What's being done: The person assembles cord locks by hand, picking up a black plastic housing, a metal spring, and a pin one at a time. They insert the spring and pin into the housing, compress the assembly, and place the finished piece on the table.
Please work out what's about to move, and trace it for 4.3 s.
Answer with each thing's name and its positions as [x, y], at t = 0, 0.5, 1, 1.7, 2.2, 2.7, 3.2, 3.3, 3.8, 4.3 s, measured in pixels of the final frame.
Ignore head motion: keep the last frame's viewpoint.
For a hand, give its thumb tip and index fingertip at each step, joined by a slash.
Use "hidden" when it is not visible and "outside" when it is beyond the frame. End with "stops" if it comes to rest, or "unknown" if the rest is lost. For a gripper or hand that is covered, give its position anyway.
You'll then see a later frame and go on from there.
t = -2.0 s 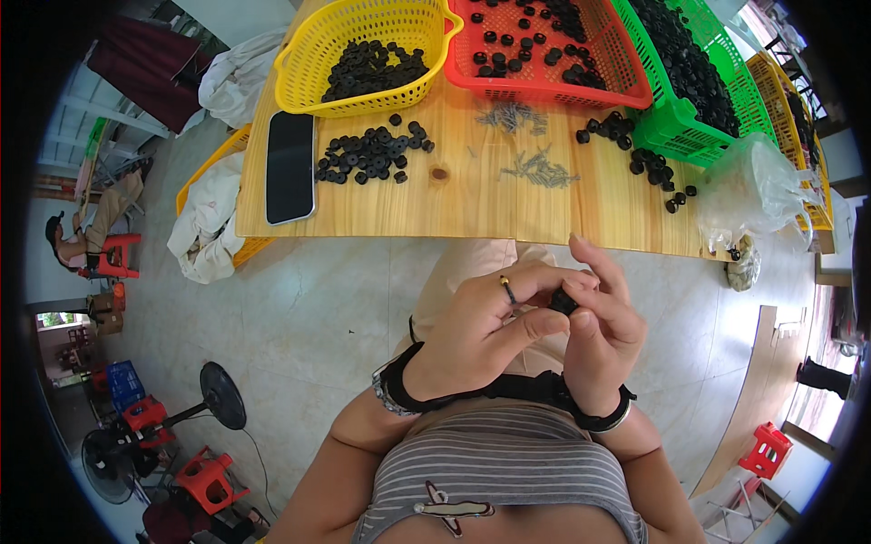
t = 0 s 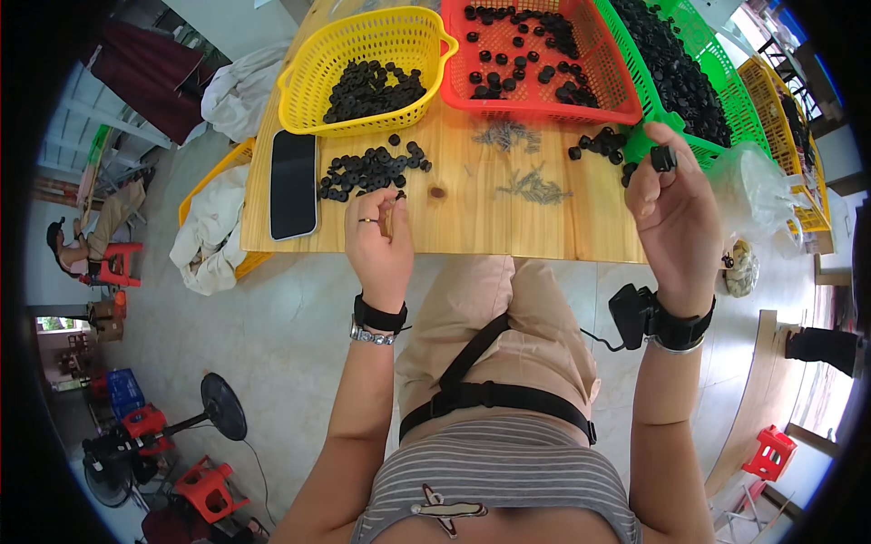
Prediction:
assembled black cord lock: [663, 158] [639, 186] [633, 194] [625, 191] hidden hidden hidden hidden hidden hidden
black cord lock plunger: [400, 194] [400, 194] [400, 194] [400, 194] [400, 194] [403, 199] [404, 200] [402, 202] [402, 203] [442, 241]
right hand: [691, 161]/[643, 131] [666, 182]/[630, 168] [655, 195]/[629, 176] [656, 184]/[623, 174] [725, 105]/[737, 94] [572, 222]/[569, 211] [503, 209]/[505, 198] [501, 209]/[504, 202] [510, 193]/[510, 191] [582, 189]/[579, 180]

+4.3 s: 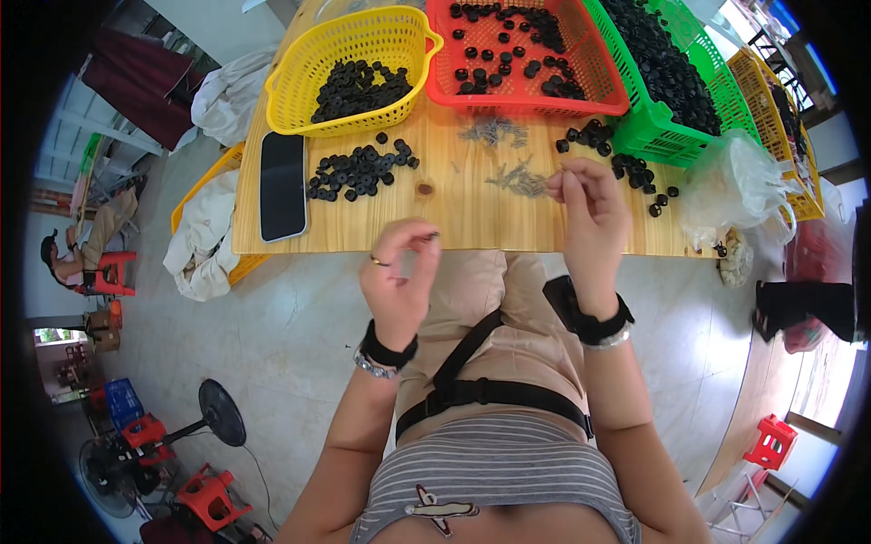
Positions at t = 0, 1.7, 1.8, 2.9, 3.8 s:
black cord lock plunger: [430, 237] [517, 306] [514, 304] [559, 324] [551, 309]
small metal spring: [548, 186] [530, 312] [527, 310] [574, 318] hidden
black cord lock housing: [655, 211] [655, 211] [655, 211] [585, 298] [564, 298]
left hand: [432, 249]/[429, 235] [528, 330]/[528, 301] [526, 325]/[524, 297] [551, 346]/[555, 310] [549, 329]/[545, 299]
right hand: [570, 180]/[566, 171] [634, 247]/[642, 235] [645, 237]/[655, 227] [604, 307]/[580, 277] [569, 315]/[563, 285]

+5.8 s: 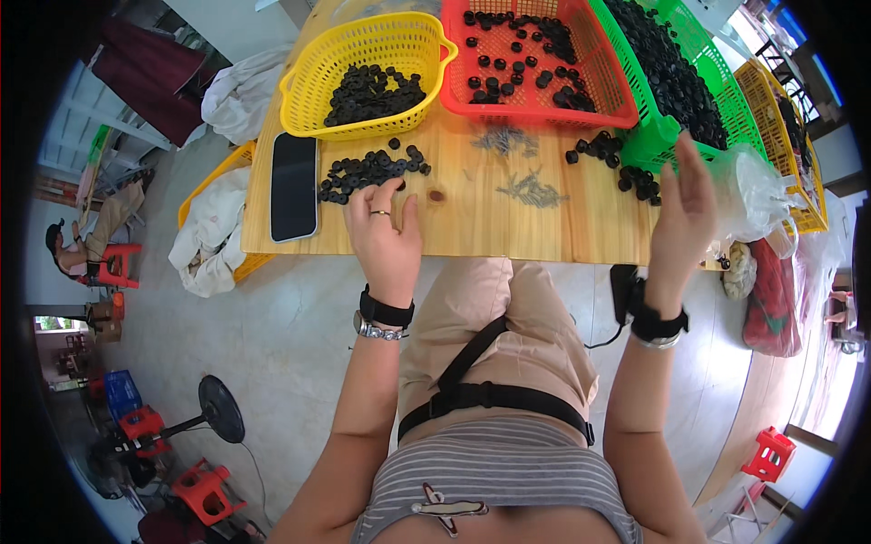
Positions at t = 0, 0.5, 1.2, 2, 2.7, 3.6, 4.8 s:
black cord lock plunger: [400, 185] [409, 199] [413, 201] [415, 201] [534, 283] [539, 302] [523, 291]
small metal spring: hidden hidden hidden hidden [556, 271] [550, 316] [534, 290]
left hand: [412, 205]/[397, 188] [416, 209]/[406, 197] [418, 211]/[409, 202] [419, 213]/[410, 205] [529, 298]/[528, 266] [532, 327]/[530, 289] [517, 306]/[519, 277]
right hand: [668, 170]/[686, 143] [552, 222]/[548, 211] [531, 213]/[533, 209] [535, 207]/[538, 204] [571, 263]/[569, 262] [568, 316]/[567, 304] [639, 208]/[642, 193]

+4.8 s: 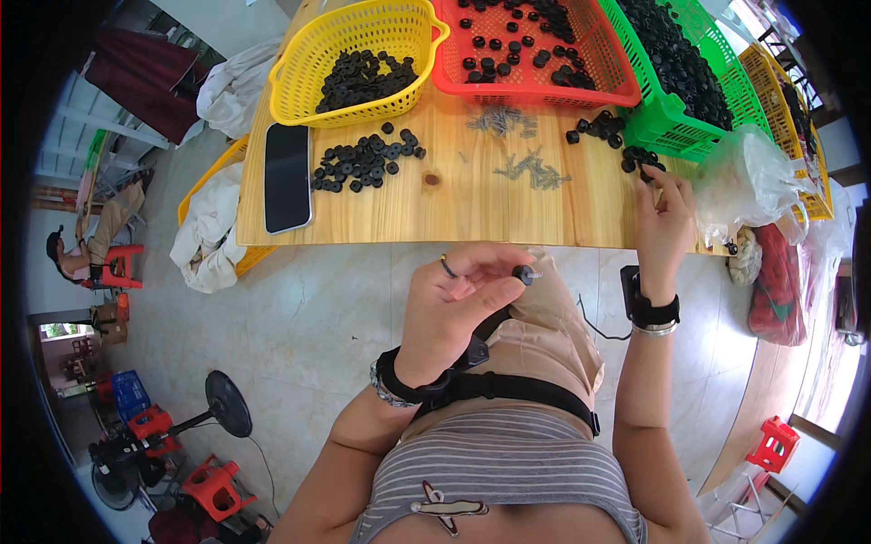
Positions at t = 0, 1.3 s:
black cord lock plunger: [523, 275] [549, 328]
black cord lock housing: [646, 174] [566, 317]
left hand: [519, 292]/[521, 260] [542, 350]/[540, 318]
right hand: [645, 190]/[649, 174] [557, 334]/[563, 296]

